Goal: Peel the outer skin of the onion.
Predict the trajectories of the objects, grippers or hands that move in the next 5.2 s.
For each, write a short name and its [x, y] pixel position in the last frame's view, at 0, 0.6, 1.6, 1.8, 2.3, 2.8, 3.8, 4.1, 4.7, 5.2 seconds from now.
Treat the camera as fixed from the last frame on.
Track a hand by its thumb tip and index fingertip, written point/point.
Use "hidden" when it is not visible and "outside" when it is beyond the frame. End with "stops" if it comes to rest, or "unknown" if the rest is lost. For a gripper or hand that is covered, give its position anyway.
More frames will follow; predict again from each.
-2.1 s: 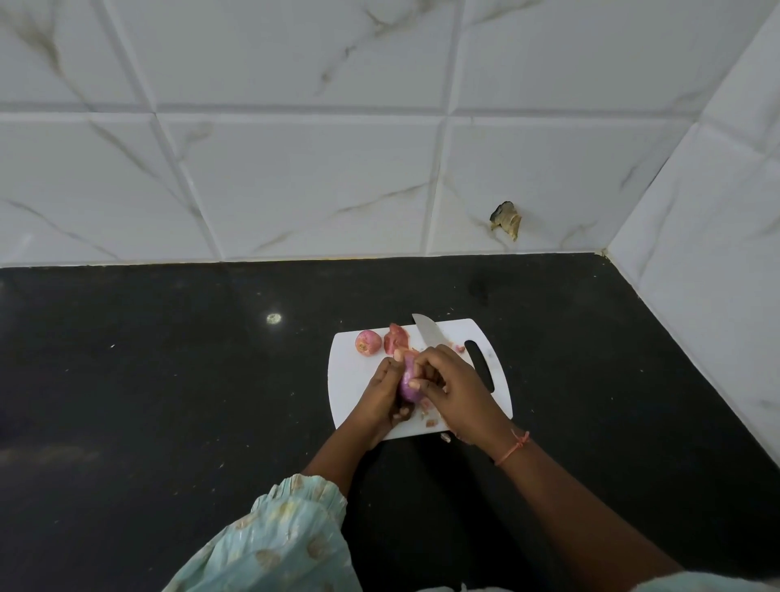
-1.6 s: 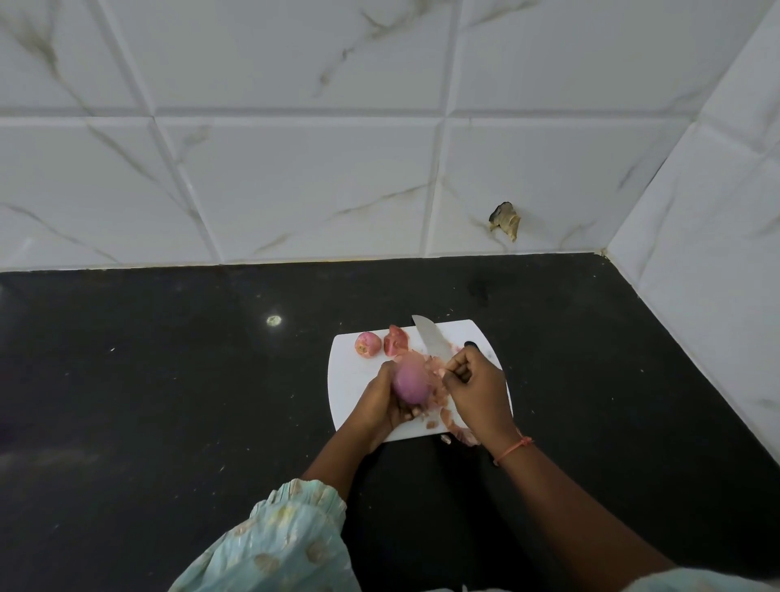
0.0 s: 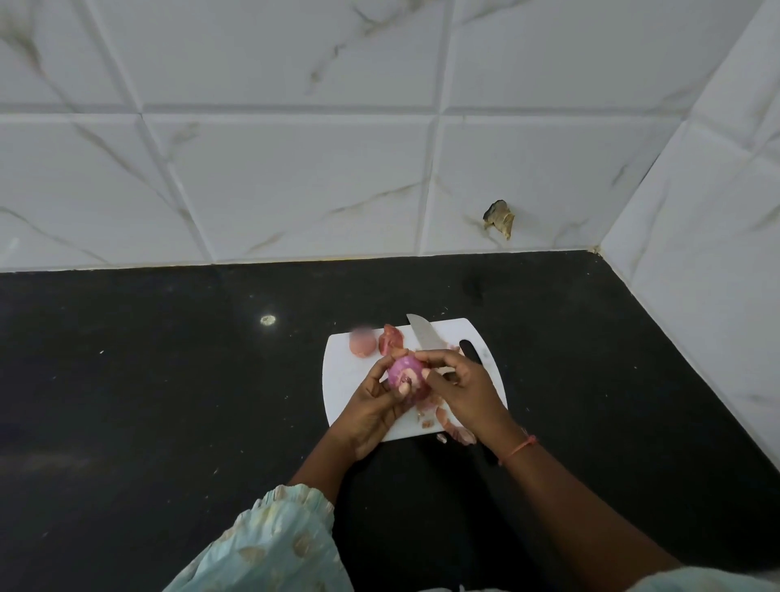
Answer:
left hand: [415, 381]/[410, 356] [407, 381]/[399, 356] [410, 386]/[395, 356] [408, 385]/[395, 355] [409, 390]/[395, 357] [411, 392]/[396, 359] [389, 359]/[416, 370] [387, 367]/[415, 375] [391, 367]/[415, 371] [391, 359]/[415, 370]
right hand: [426, 371]/[417, 354] [418, 381]/[420, 362] [419, 374]/[426, 380] [411, 383]/[415, 363] [418, 379]/[421, 373] [423, 378]/[426, 379] [407, 385]/[401, 367] [414, 385]/[407, 371] [412, 385]/[396, 368] [410, 385]/[399, 365]

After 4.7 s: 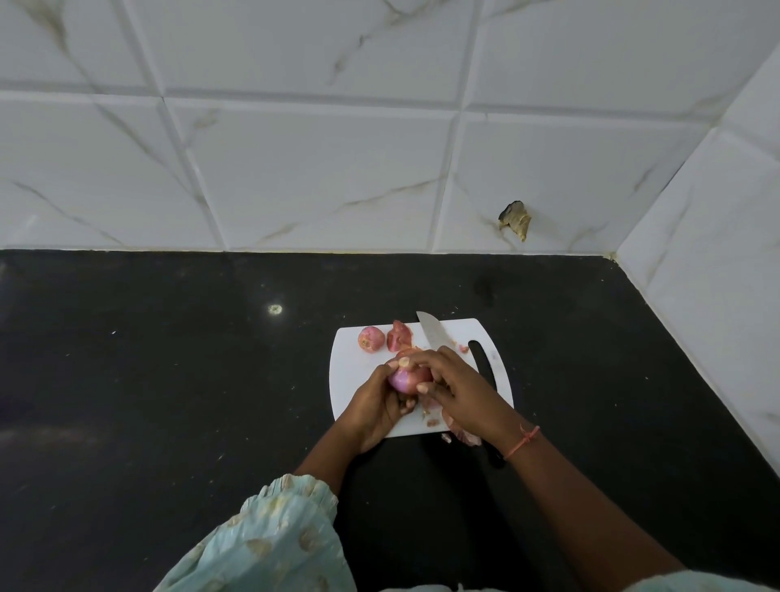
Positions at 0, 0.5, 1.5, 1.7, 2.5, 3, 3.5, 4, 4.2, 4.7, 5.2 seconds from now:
left hand: [399, 364]/[423, 369] [399, 355]/[423, 368] [398, 353]/[426, 369] [397, 354]/[424, 367] [406, 367]/[419, 359] [403, 353]/[434, 369] [408, 369]/[408, 344] [411, 370]/[409, 354] [414, 381]/[408, 358] [415, 377]/[412, 359] [404, 362]/[413, 360]
right hand: [419, 383]/[405, 365] [417, 383]/[408, 362] [415, 385]/[406, 361] [420, 383]/[422, 381] [426, 375]/[416, 375] [440, 362]/[429, 366] [446, 348]/[446, 347] [425, 366]/[426, 366] [436, 358]/[436, 359] [457, 368]/[455, 348] [401, 383]/[411, 370]

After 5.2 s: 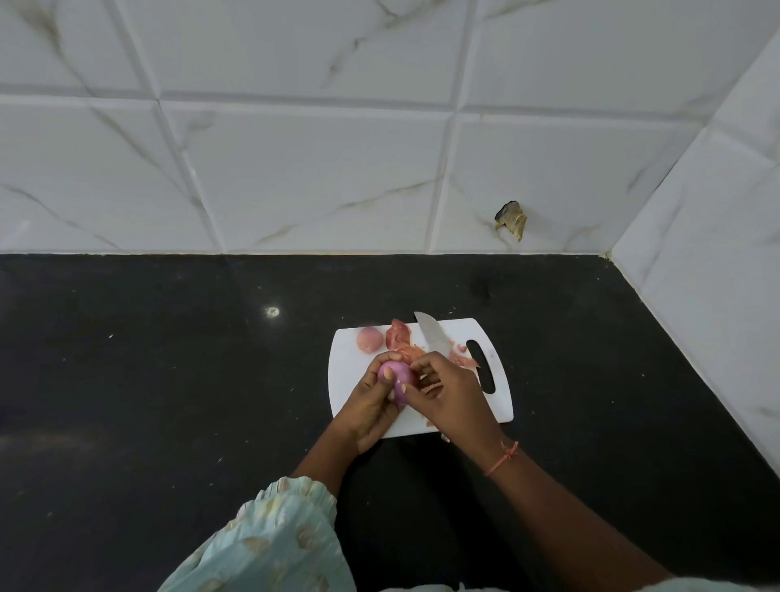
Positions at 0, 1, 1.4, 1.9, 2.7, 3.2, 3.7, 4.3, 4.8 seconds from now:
left hand: [403, 362]/[411, 360] [387, 356]/[403, 356] [385, 357]/[406, 357] [384, 357]/[404, 355] [384, 357]/[406, 355] [389, 351]/[405, 353] [386, 352]/[404, 351] stops
right hand: [400, 383]/[410, 370] [406, 384]/[416, 380] [411, 385]/[417, 383] [417, 384]/[419, 390] [412, 378]/[419, 388] [417, 382]/[420, 393] [405, 381]/[413, 386] stops

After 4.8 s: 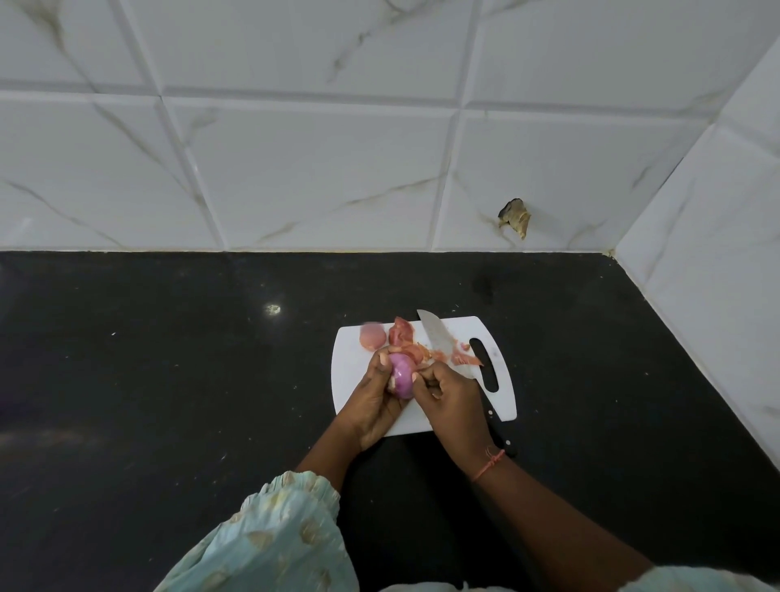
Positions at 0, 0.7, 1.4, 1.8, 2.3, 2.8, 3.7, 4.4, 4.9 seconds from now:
left hand: [386, 353]/[407, 352] [380, 352]/[406, 354] [398, 357]/[425, 366] [398, 353]/[429, 372] stops
right hand: [413, 375]/[419, 387] [411, 371]/[412, 369] [412, 377]/[403, 353] [404, 380]/[403, 361] [403, 379]/[399, 360] stops

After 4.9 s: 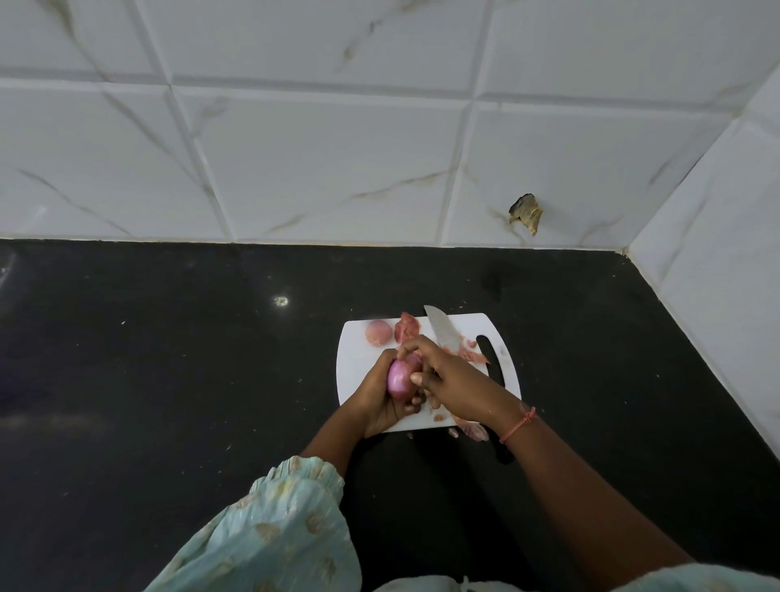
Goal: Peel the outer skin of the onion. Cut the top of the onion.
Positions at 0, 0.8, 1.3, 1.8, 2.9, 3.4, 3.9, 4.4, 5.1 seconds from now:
large red onion: [405, 377] [420, 337] [412, 335] [426, 333] [407, 369] [416, 374] [417, 376] [421, 375] [425, 376]
black-handled kitchen knife: [445, 330] [445, 330] [445, 330] [445, 330] [475, 349] [482, 342] [437, 364] [435, 364] [461, 360]
left hand: [405, 353]/[432, 374] [413, 315]/[438, 332] [393, 300]/[425, 348] [420, 308]/[439, 338] [392, 350]/[415, 369] [394, 347]/[421, 375] [397, 353]/[421, 375] [403, 355]/[422, 366] [414, 357]/[417, 354]
right hand: [413, 371]/[401, 361] [422, 343]/[430, 321] [426, 338]/[424, 311] [436, 345]/[435, 312] [492, 390]/[502, 388] [486, 378]/[492, 379] [457, 402]/[462, 387] [456, 399]/[458, 373] [479, 387]/[477, 368]

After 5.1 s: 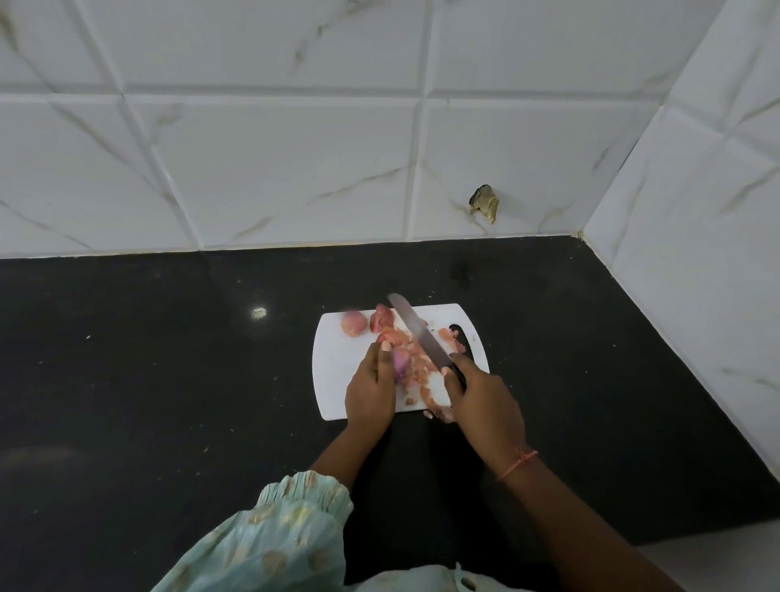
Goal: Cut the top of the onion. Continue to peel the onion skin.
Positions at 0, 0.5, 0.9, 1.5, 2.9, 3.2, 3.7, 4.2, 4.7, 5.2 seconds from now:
black-handled kitchen knife: [427, 339] [419, 338] [404, 347] [404, 347] [417, 353] [436, 338] [408, 318] stops
left hand: [385, 344]/[389, 343] [410, 358]/[388, 343] [409, 360]/[388, 346] [407, 357]/[386, 347] [411, 363]/[384, 344] [410, 371]/[387, 342] [411, 375]/[386, 344] [408, 372]/[382, 342] [406, 379]/[378, 349] [407, 382]/[384, 348]
right hand: [447, 366]/[445, 348] [445, 369]/[445, 351] [434, 380]/[429, 358] [433, 377]/[427, 356] [446, 381]/[440, 359] [457, 379]/[458, 351] [419, 359]/[422, 344] [406, 356]/[404, 355] [407, 345]/[405, 344] [404, 346]/[403, 346]

